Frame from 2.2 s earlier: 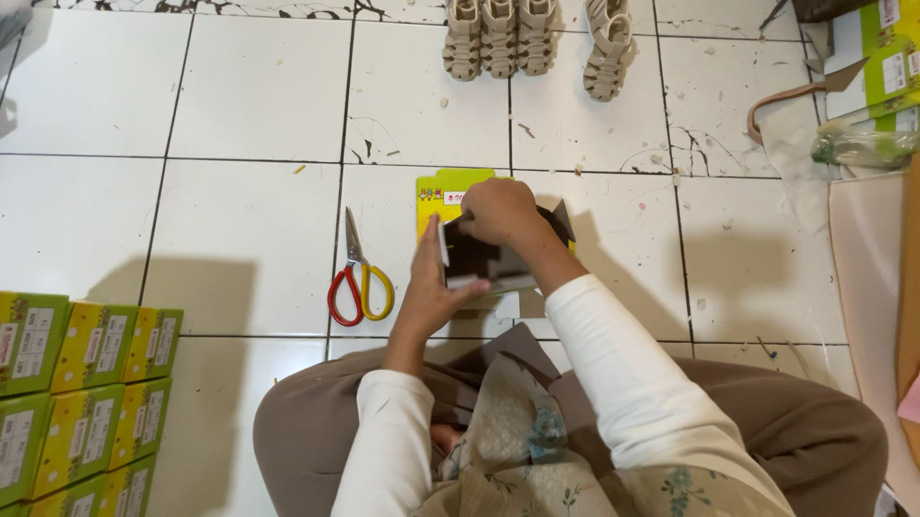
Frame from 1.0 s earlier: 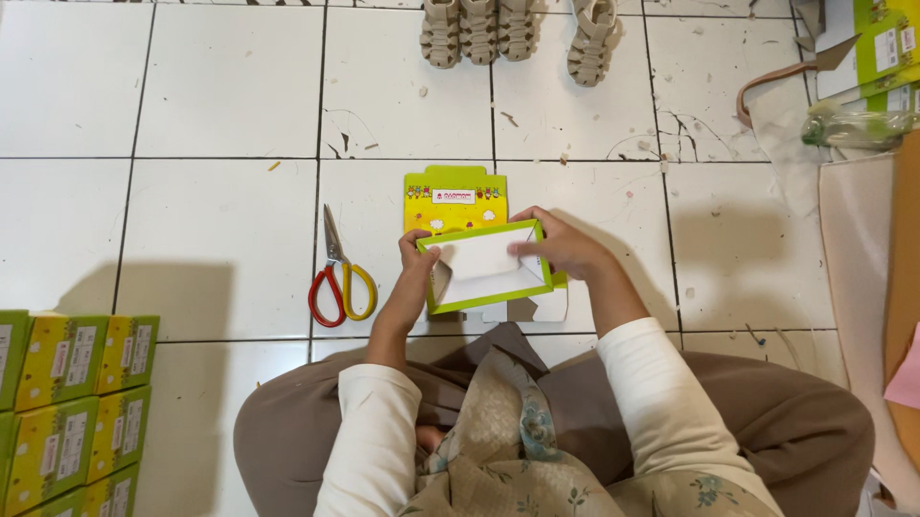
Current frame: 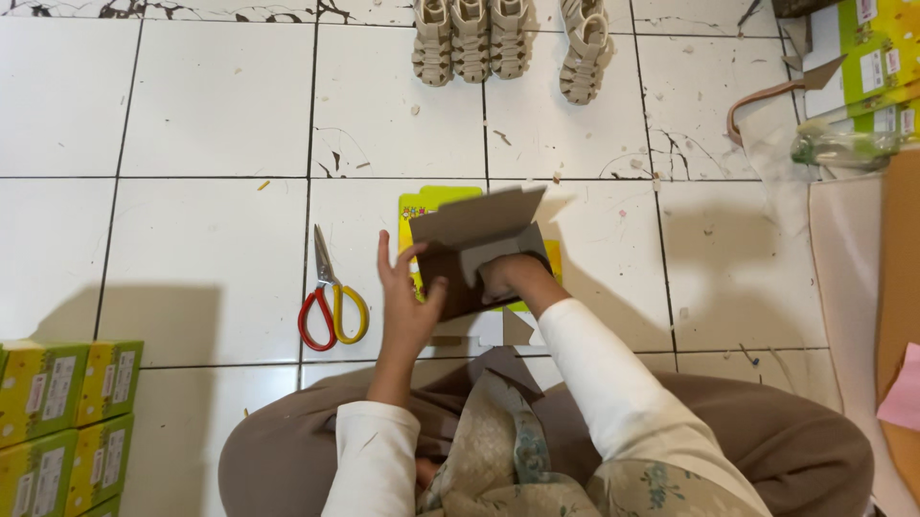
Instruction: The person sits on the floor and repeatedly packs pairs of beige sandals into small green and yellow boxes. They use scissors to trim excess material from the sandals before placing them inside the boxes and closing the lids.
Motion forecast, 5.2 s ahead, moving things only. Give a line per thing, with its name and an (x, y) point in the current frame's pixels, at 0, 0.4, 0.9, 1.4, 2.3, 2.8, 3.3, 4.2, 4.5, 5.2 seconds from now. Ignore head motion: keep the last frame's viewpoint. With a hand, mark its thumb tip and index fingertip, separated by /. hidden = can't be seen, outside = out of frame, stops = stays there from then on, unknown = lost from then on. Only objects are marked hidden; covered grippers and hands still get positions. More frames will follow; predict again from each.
beige sandal: (584, 65) (584, 65) (582, 54) (630, 55) (462, 449) (462, 449) (462, 449) (462, 449) (485, 387) (414, 357)
beige sandal: (581, 14) (581, 14) outside outside (455, 302) (456, 306) (448, 312) (425, 297) (405, 303) (365, 340)
left hand: (441, 281)/(415, 242) (381, 258)/(376, 245) (384, 254)/(379, 244) (375, 249)/(369, 237) (462, 317)/(441, 277) (470, 331)/(456, 284) (457, 322)/(448, 284) (385, 312)/(416, 277) (355, 306)/(398, 273) (299, 333)/(360, 281)
right hand: (479, 297)/(493, 286) (567, 120)/(562, 127) (587, 61)/(597, 32) (636, 94)/(662, 73) (499, 364)/(505, 321) (523, 312)/(519, 313) (503, 335)/(506, 328) (496, 344)/(502, 331) (483, 393)/(489, 378) (525, 358)/(524, 344)

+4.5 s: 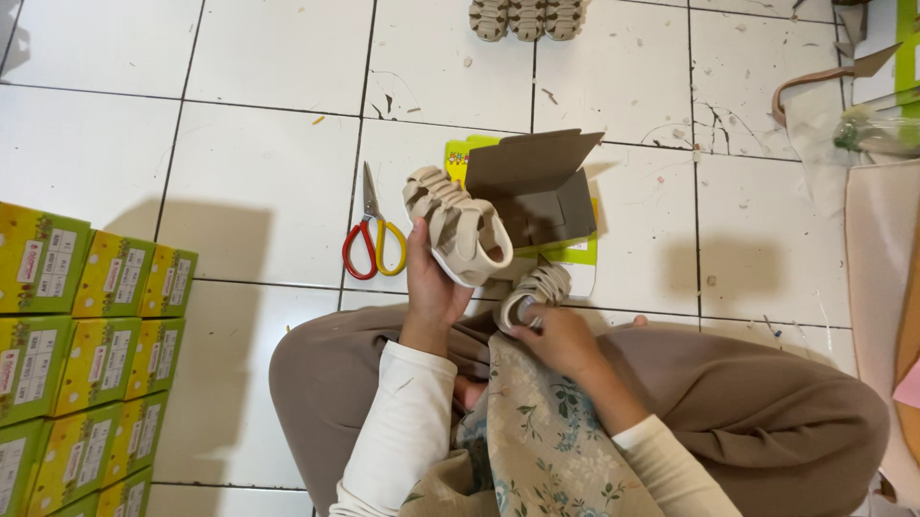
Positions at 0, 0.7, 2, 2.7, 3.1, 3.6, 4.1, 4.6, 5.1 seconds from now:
beige sandal: (535, 296) (496, 228) (504, 234) (615, 201) (551, 190) (520, 225) (520, 224) hidden hidden
beige sandal: (457, 225) (419, 253) (439, 253) (522, 276) (550, 280) (544, 284) (543, 287) (550, 227) (544, 217)
left hand: (413, 220)/(454, 195) (361, 238)/(422, 195) (379, 234)/(439, 199) (524, 283)/(524, 233) (566, 303)/(532, 260) (562, 304)/(526, 272) (563, 300)/(533, 267) (511, 209)/(505, 197) (491, 264)/(488, 183)
right hand: (516, 327)/(522, 317) (577, 269)/(580, 253) (464, 333)/(454, 309) (636, 233)/(600, 209) (589, 211)/(589, 208) (546, 230)/(548, 228) (542, 226)/(545, 219) (583, 217)/(544, 213) (555, 247)/(553, 198)

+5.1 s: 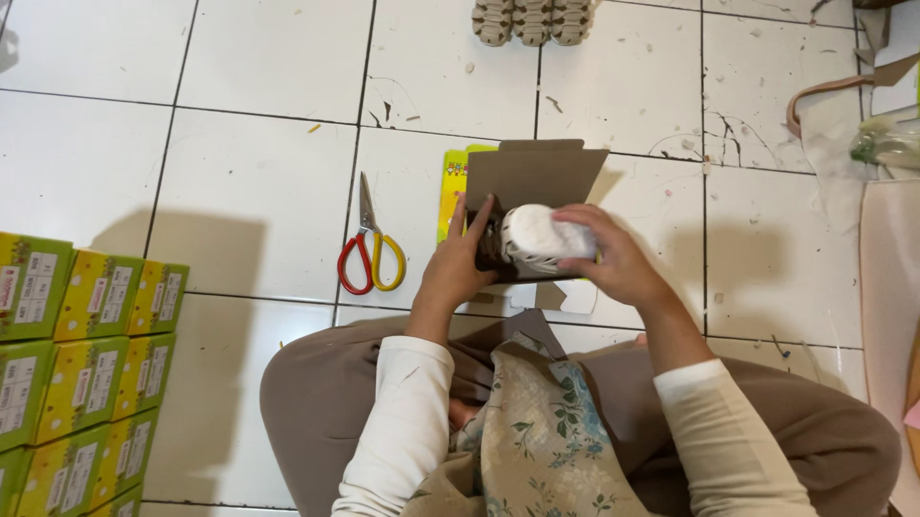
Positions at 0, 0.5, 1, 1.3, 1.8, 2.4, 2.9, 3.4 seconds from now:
green and yellow shoe box: (532, 223) (532, 232) (528, 233) (526, 232) (527, 238) (517, 244) stops
beige sandal: (546, 238) (533, 253) (531, 258) (531, 260) (529, 259) hidden hidden hidden
left hand: (491, 282)/(488, 199) (484, 283)/(483, 209) (501, 273)/(486, 212) (488, 267)/(481, 222) (494, 277)/(485, 252) (471, 246)/(462, 222) (520, 289)/(504, 219) (507, 270)/(514, 221)
right hand: (557, 270)/(555, 219) (548, 288)/(534, 246) (561, 278)/(536, 254) (570, 269)/(563, 251) (567, 274)/(568, 246) (532, 266)/(535, 219) (536, 287)/(529, 224) (537, 294)/(528, 235)

